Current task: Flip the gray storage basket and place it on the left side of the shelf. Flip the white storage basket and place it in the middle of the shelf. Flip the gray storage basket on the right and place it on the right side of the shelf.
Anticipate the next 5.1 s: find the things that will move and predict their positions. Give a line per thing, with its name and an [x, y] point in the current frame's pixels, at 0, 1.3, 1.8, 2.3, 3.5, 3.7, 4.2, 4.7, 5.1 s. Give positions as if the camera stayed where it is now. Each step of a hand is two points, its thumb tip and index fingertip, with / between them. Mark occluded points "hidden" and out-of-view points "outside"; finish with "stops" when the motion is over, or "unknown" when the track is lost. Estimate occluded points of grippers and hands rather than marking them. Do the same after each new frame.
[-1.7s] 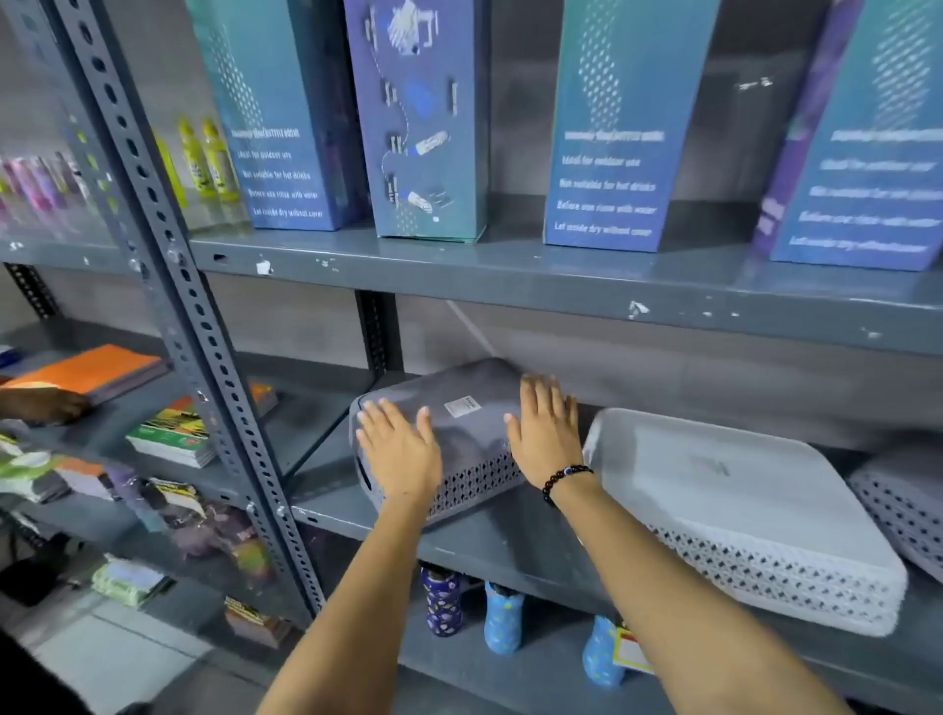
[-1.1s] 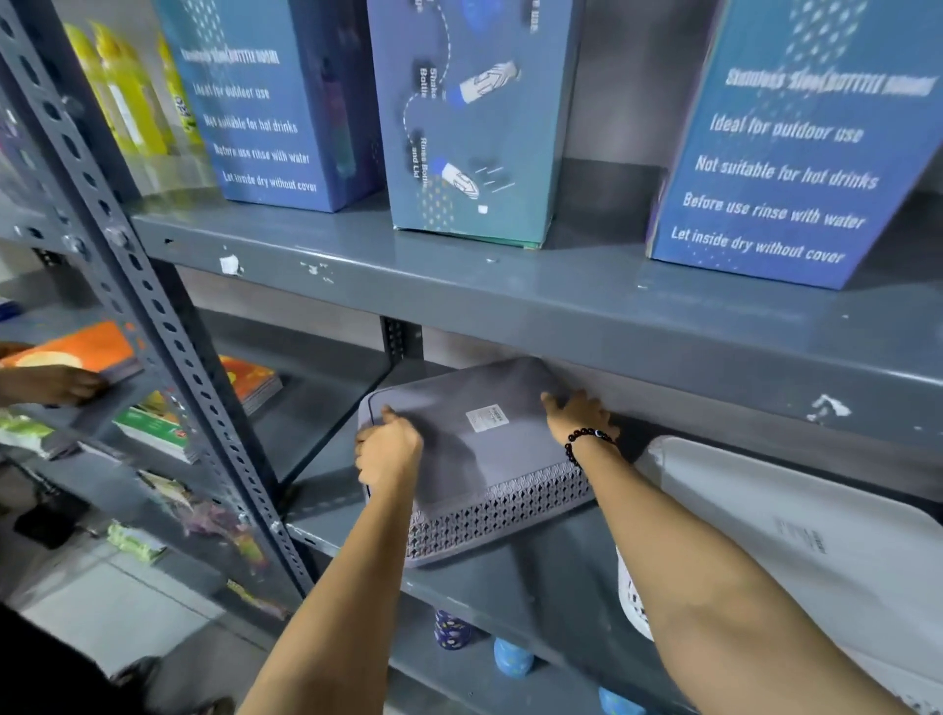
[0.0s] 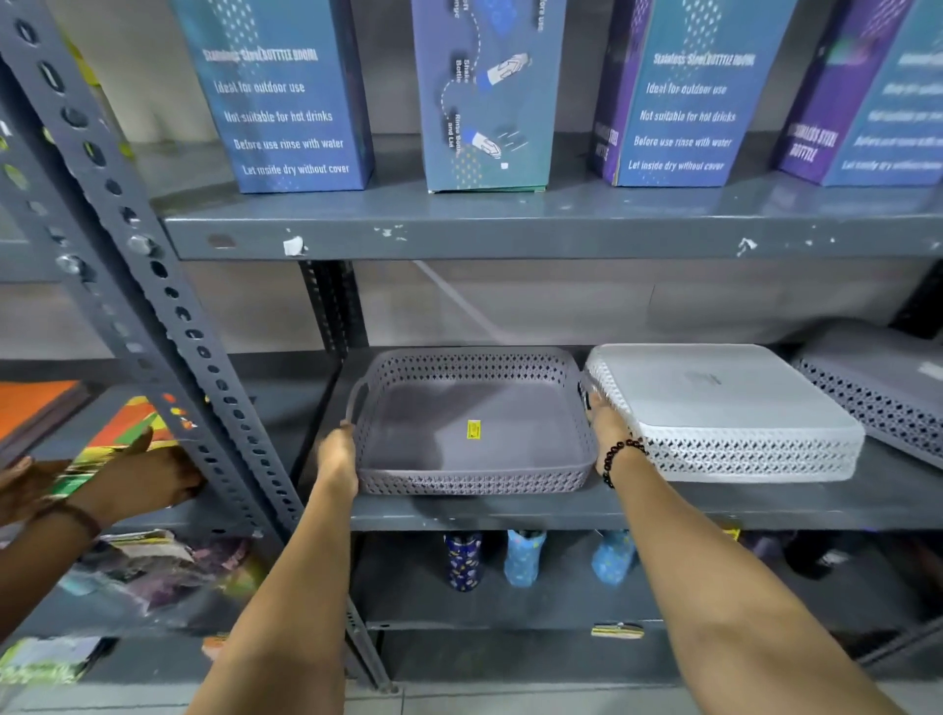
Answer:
gray perforated storage basket: [471, 423] [377, 425] stops
white perforated storage basket: [719, 410] [699, 414] [702, 388] [707, 400] [721, 421] stops
gray perforated storage basket: [884, 386] [884, 386] [884, 386] [884, 386] [884, 386] [884, 386] outside outside outside
left hand: [345, 421]/[354, 432] [622, 346]/[607, 362] [625, 335]/[604, 354] [601, 371]/[589, 390] [701, 365]/[677, 350] [783, 351]/[761, 341] [872, 327]/[816, 334] [847, 301]/[818, 311] [826, 317]/[876, 340]
right hand: [591, 387]/[575, 406] [796, 364]/[794, 375] [832, 347]/[809, 354] [826, 378]/[803, 386] [892, 387]/[871, 381] outside outside outside outside

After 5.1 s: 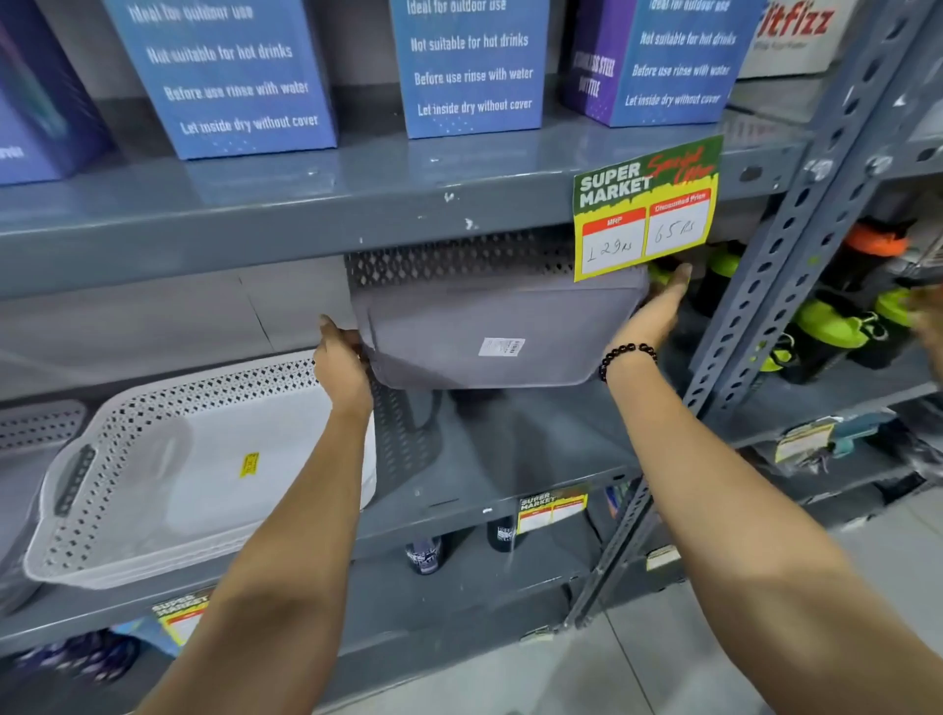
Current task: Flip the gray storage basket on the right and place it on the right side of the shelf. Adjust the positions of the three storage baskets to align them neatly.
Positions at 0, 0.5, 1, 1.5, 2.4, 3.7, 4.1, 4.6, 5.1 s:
white perforated storage basket: [214, 466] [214, 466] [214, 466] [212, 469] [238, 458] stops
gray perforated storage basket: [498, 317] [512, 384] [502, 399] stops
left hand: [326, 319]/[363, 341] [384, 366]/[382, 375] [364, 405]/[370, 396] [343, 390]/[329, 389] [57, 453]/[65, 471] [52, 468]/[66, 430] [49, 471]/[66, 431] [50, 475]/[69, 429] [47, 479]/[66, 431]
right hand: [681, 256]/[642, 264] [644, 363]/[639, 369] [634, 394]/[646, 397] [548, 388]/[557, 364] [360, 372]/[384, 394] [362, 411]/[364, 377] [367, 415]/[364, 367] [379, 419]/[373, 369] [379, 418]/[371, 367]

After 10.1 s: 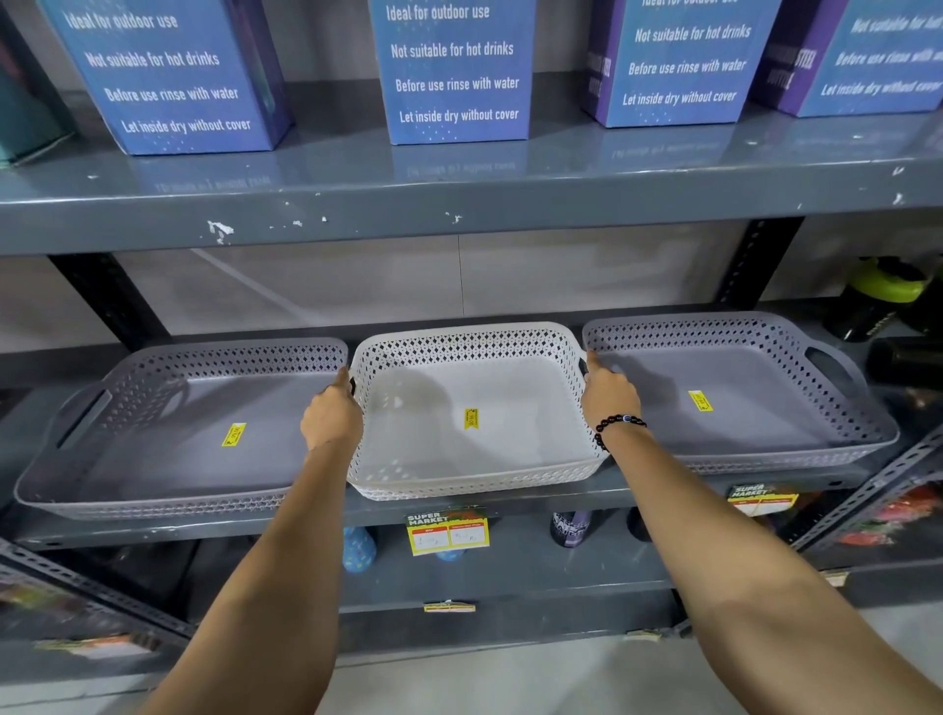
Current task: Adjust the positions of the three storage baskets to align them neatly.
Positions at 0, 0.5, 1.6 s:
left hand: [337, 394]/[342, 363] [337, 395]/[345, 368] [361, 377]/[342, 360]

